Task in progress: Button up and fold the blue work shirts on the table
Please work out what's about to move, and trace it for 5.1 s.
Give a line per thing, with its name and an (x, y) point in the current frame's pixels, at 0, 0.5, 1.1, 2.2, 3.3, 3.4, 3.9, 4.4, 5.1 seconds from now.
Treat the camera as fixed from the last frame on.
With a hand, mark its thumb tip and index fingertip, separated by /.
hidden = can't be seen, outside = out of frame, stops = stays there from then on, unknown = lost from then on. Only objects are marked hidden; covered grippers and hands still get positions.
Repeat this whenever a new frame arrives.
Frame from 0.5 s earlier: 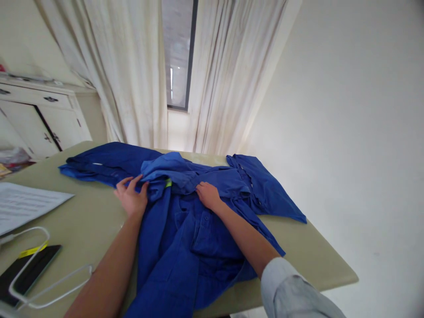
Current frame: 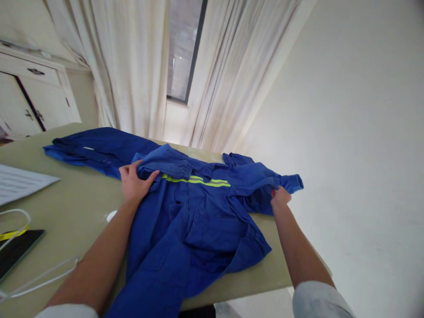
blue work shirt with yellow reflective stripes: (192, 212) (189, 209) (191, 216) (198, 189) (197, 193) stops
left hand: (152, 171)/(143, 167) (122, 169)/(107, 163) (140, 175)/(130, 157) (201, 196)/(202, 191) (191, 211)/(196, 207) stops
right hand: (277, 181)/(278, 181) (192, 229)/(186, 206) (266, 247)/(266, 246) (206, 202)/(205, 198) (206, 203)/(202, 198) (203, 206)/(199, 201) (200, 208)/(195, 200) (201, 207)/(197, 207) (203, 203)/(199, 204)

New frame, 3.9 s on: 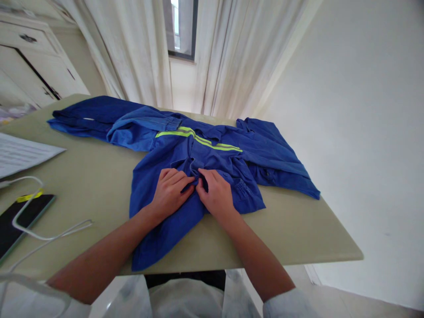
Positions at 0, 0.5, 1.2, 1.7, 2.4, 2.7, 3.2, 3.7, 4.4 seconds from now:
right hand: (201, 180)/(196, 171) (203, 179)/(198, 179) (204, 175)/(200, 176) (202, 181)/(199, 180) (202, 182)/(200, 180) (203, 183)/(201, 182) stops

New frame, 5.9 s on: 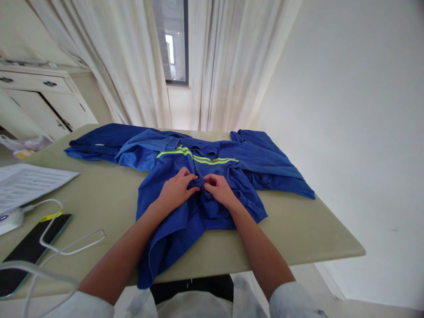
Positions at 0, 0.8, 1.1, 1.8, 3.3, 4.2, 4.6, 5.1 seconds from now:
left hand: (197, 188)/(198, 178) (194, 185)/(195, 186) (195, 187)/(194, 187) (196, 188)/(198, 184) (193, 186)/(199, 183) (195, 186)/(198, 184) (195, 185)/(197, 182) (195, 187)/(200, 186)

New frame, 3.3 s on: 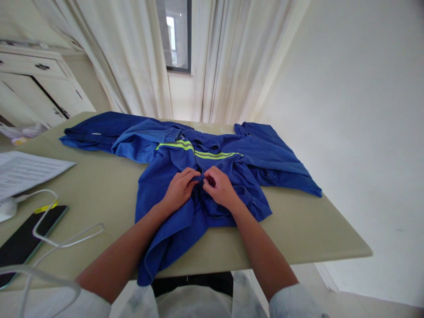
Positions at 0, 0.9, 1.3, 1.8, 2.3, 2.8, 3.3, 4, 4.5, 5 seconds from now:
blue work shirt with yellow reflective stripes: (198, 170) (199, 169) (198, 170) (198, 171) (200, 177) (197, 181) stops
left hand: (196, 180)/(201, 176) (197, 180)/(201, 177) (197, 179)/(200, 176) (198, 181)/(203, 180) (197, 187)/(194, 188) (196, 181)/(198, 182) (203, 187)/(200, 183) (198, 181)/(196, 181) stops

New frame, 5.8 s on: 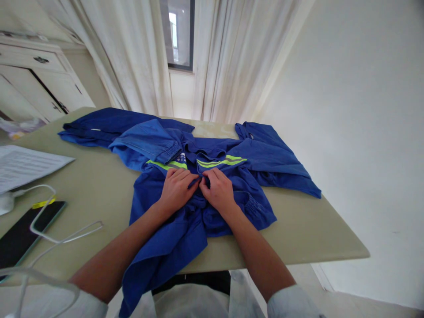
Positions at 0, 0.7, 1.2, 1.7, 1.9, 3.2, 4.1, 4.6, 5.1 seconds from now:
blue work shirt with yellow reflective stripes: (198, 183) (198, 183) (198, 183) (199, 183) (199, 184) (199, 185) (199, 193) (208, 190) (207, 191)
left hand: (197, 179)/(197, 180) (199, 180)/(198, 181) (199, 181)/(200, 180) (199, 181)/(199, 181) (199, 182)/(200, 181) (195, 177)/(199, 177) (179, 184)/(179, 197) (180, 157)/(180, 146) (184, 157)/(184, 145)
right hand: (205, 179)/(201, 177) (206, 178)/(203, 178) (207, 178)/(204, 178) (206, 179)/(203, 179) (206, 180)/(203, 179) (204, 179)/(203, 180) (260, 158)/(258, 165) (330, 156)/(337, 160) (229, 159)/(229, 144)

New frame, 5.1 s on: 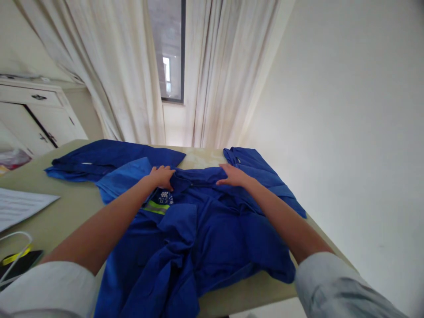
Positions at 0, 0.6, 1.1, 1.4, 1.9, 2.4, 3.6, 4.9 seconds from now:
blue work shirt with yellow reflective stripes: (199, 221) (193, 205) (192, 215) (196, 219) (202, 218) (196, 205) (197, 223) (202, 216)
left hand: (175, 186)/(176, 174) (157, 168)/(149, 158) (146, 179)/(135, 171) (114, 151)/(110, 140) (190, 191)/(181, 178) (178, 186)/(185, 178) outside (205, 201)/(202, 199)
right hand: (219, 185)/(218, 171) (221, 161)/(221, 154) (221, 278)/(223, 226) (271, 273)/(261, 253) (234, 205)/(235, 192) (207, 170)/(214, 165) outside/(242, 303) (257, 172)/(263, 169)

